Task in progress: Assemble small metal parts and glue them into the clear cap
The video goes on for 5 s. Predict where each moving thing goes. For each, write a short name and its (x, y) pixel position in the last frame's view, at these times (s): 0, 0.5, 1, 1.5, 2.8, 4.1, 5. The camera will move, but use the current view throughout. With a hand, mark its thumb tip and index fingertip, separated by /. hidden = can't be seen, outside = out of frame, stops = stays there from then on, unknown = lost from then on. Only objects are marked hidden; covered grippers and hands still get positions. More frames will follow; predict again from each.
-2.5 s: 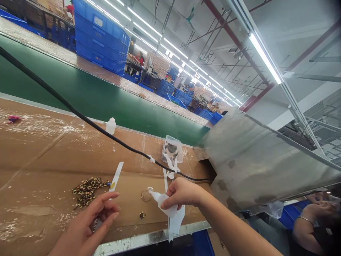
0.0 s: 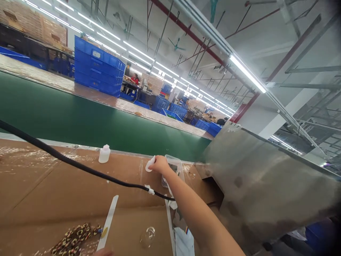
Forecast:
small blade with white wrapped handle: hidden (211, 233) (211, 232) (176, 253) outside (165, 255) (163, 253)
right hand: (149, 161)/(151, 160) (181, 178)/(179, 174) (212, 233)/(212, 237) outside/(175, 254) outside/(162, 252) outside/(161, 248) outside

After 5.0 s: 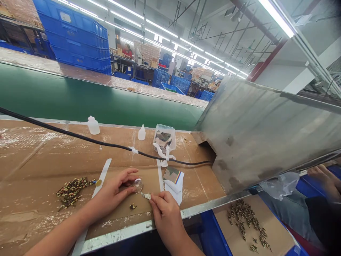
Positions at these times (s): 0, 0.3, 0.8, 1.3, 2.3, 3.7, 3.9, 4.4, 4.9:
right hand: (154, 202)/(148, 199) (153, 202)/(147, 196) (151, 204)/(147, 191) (151, 200)/(145, 191) (150, 197)/(145, 190) (153, 197)/(147, 189) (153, 197)/(147, 189) (153, 197)/(148, 187) (151, 197)/(146, 186)

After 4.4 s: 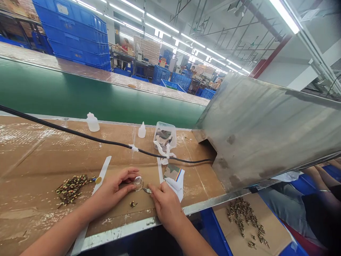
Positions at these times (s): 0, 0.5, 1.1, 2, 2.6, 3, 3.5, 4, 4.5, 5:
small blade with white wrapped handle: (148, 191) (147, 189) (146, 188) (147, 186) (145, 193) (145, 196) (144, 195) (142, 194) stops
right hand: (154, 195)/(148, 185) (151, 195)/(147, 184) (151, 191)/(146, 186) (150, 184)/(151, 189) (150, 198)/(145, 189) (150, 201)/(145, 190) (150, 201)/(145, 196) (149, 200)/(144, 188) (148, 196)/(144, 193) (148, 195)/(143, 191)

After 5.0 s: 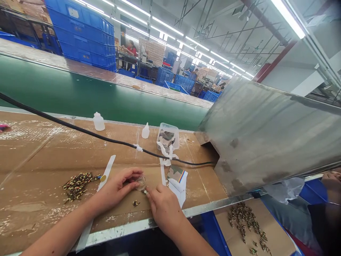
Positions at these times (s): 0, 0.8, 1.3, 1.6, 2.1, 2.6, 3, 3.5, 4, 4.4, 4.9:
small blade with white wrapped handle: (145, 191) (147, 195) (148, 190) (150, 188) (151, 188) (150, 185) (151, 185) (149, 186) (159, 185) (160, 186) (166, 190)
left hand: (138, 182)/(142, 173) (139, 181)/(143, 171) (139, 181)/(143, 171) (140, 182)/(143, 172) (140, 180)/(143, 170) (140, 181)/(142, 169) (140, 182)/(142, 172) (139, 180)/(140, 169) (137, 180)/(137, 168) stops
right hand: (150, 195)/(146, 191) (151, 200)/(146, 189) (153, 196)/(149, 185) (155, 193)/(151, 183) (154, 191)/(150, 184) (154, 189)/(150, 181) (154, 188)/(150, 181) (153, 189)/(147, 181) (161, 188)/(158, 182) (158, 195)/(157, 186) (143, 200)/(150, 185)

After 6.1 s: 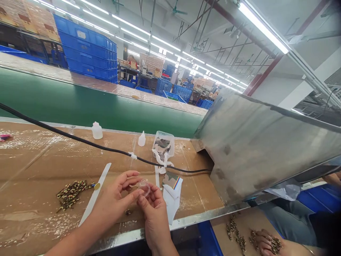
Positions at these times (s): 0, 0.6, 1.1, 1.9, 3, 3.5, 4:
clear round plastic cap: (143, 188) (148, 193) (136, 191) stops
left hand: (143, 189)/(140, 176) (115, 192)/(114, 182) (110, 192)/(113, 182) stops
right hand: (140, 196)/(146, 185) (150, 200)/(148, 188) (139, 194)/(134, 195) (133, 200)/(134, 188) (135, 196)/(131, 182) stops

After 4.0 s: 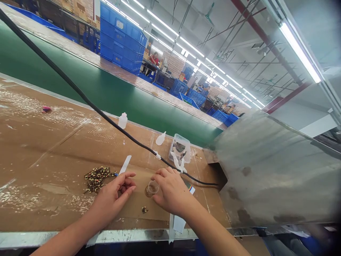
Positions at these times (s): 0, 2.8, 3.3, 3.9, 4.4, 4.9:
small white glue bottle with pointed nozzle: (160, 139) (166, 130) (193, 168) (173, 197) (174, 191) (173, 185)
right hand: (154, 195)/(151, 182) (165, 135)/(167, 134) (190, 168)/(189, 164) (171, 203)/(172, 194) (173, 195)/(170, 186) (171, 190)/(169, 183)

